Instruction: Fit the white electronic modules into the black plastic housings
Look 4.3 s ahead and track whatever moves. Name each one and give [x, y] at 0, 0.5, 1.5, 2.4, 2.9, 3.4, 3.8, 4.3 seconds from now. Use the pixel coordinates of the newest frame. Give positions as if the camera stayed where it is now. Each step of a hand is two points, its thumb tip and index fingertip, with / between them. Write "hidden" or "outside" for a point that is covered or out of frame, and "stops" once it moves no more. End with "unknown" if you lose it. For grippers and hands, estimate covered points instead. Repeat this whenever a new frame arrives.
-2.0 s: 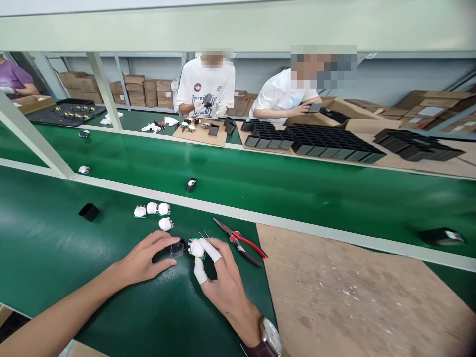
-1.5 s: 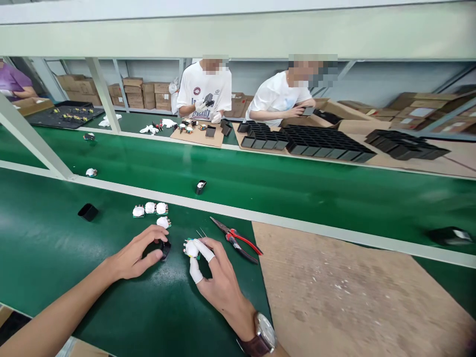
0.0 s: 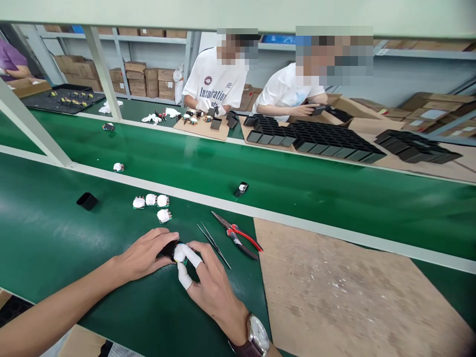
metal tweezers: [215, 245] [215, 245] [215, 245] [193, 236] [185, 249] [183, 252] [183, 252] [194, 237]
left hand: [171, 257]/[179, 235] [172, 262]/[180, 240] [171, 258]/[175, 236] [172, 259]/[176, 231] [173, 260]/[177, 233] [174, 260]/[178, 235] [173, 261]/[178, 235] [172, 262]/[181, 250]
right hand: [187, 261]/[180, 247] [182, 264]/[181, 261] [189, 255]/[182, 239] [209, 247]/[199, 243] [202, 261]/[197, 270] [202, 262]/[197, 274] [199, 260]/[195, 273] [210, 246]/[201, 246]

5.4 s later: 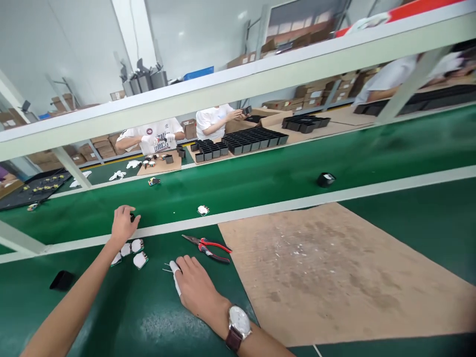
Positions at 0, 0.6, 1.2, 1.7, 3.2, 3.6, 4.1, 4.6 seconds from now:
black plastic housing: [132, 217] [143, 220] stops
metal tweezers: [167, 268] [169, 262] [170, 264] [184, 275] stops
black plastic housing: [62, 281] [62, 281] [62, 281] [90, 285] [137, 298] [138, 299] [141, 300] [141, 306]
white electronic module: [202, 209] [201, 208] [164, 275] [180, 287] [186, 304] [187, 306] [186, 308] [185, 313]
left hand: [140, 214]/[138, 211] [209, 209]/[216, 207] [145, 283]/[147, 265] [99, 284]/[102, 271] [145, 308]/[144, 271] [145, 307]/[143, 269] [146, 309]/[145, 272] [151, 315]/[150, 276]
right hand: [180, 279]/[175, 271] [180, 279]/[176, 269] [189, 275]/[179, 274] [159, 296]/[151, 292] [159, 302]/[144, 284] [159, 303]/[147, 294] [158, 304]/[149, 299] [154, 315]/[150, 305]

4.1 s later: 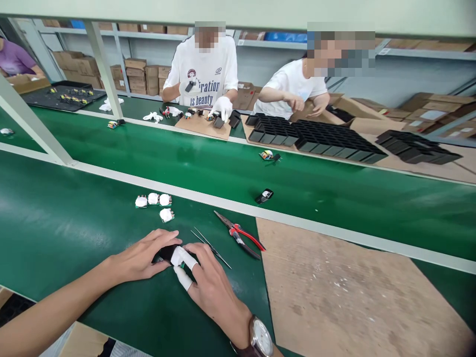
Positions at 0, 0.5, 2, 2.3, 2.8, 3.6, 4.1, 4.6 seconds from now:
metal tweezers: [212, 248] [212, 248] [184, 255] [183, 251] [183, 252] [194, 236] [194, 233] [192, 236]
black plastic housing: [168, 253] [166, 257] [170, 255] [170, 256] [170, 255] [177, 254] [164, 227] [156, 167]
left hand: [167, 259]/[179, 232] [170, 266]/[180, 236] [173, 264]/[179, 238] [173, 263]/[178, 239] [173, 263]/[178, 239] [170, 262]/[180, 261] [159, 221]/[157, 226] [161, 167]/[154, 169]
right hand: [185, 264]/[178, 257] [177, 270]/[176, 261] [201, 265]/[197, 277] [201, 263]/[196, 274] [202, 264]/[196, 277] [210, 246]/[201, 241] [201, 244]/[198, 232] [206, 247]/[199, 246]

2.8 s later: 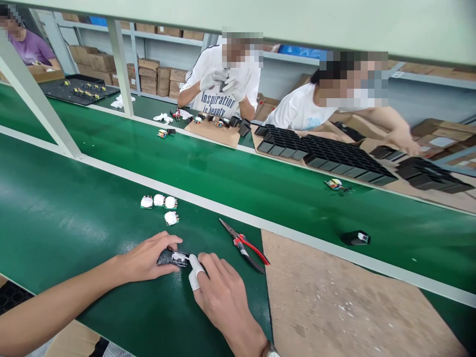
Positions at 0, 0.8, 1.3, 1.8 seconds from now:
metal tweezers: [187, 258] [199, 242] [201, 239] [198, 242]
black plastic housing: [173, 259] [181, 259] [168, 229] [164, 167]
left hand: [175, 267]/[182, 243] [173, 266]/[184, 266] [166, 223]/[162, 228] [170, 169]/[163, 169]
right hand: [206, 272]/[199, 284] [214, 254]/[205, 247] [205, 251]/[202, 238] [209, 254]/[202, 252]

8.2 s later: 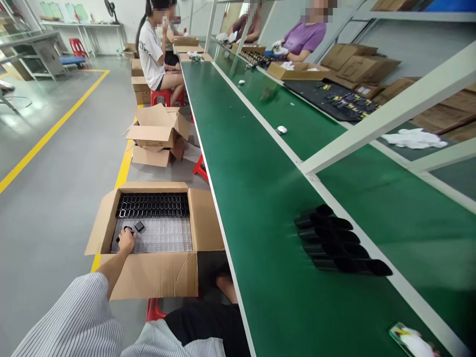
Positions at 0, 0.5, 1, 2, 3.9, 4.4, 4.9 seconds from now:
handful of black plastic housings: [128, 233] [138, 228] [358, 349] outside hidden outside outside
left hand: [136, 235]/[132, 231] [144, 229]/[141, 225] [264, 277]/[284, 258] [335, 302]/[316, 285] unknown

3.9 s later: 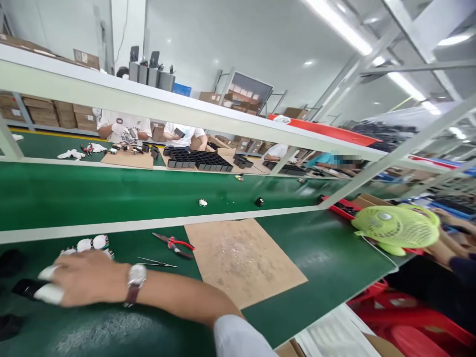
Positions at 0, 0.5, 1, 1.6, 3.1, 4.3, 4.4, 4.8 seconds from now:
metal tweezers: [158, 263] [158, 263] [158, 263] hidden [155, 253] [164, 265] stops
white electronic module: [202, 202] [185, 212] [164, 224] [101, 261] stops
white electronic module: outside outside outside outside [92, 219] [135, 263] [134, 263] [141, 275]
black plastic housing: hidden hidden hidden hidden hidden [8, 321] [46, 319] [105, 293]

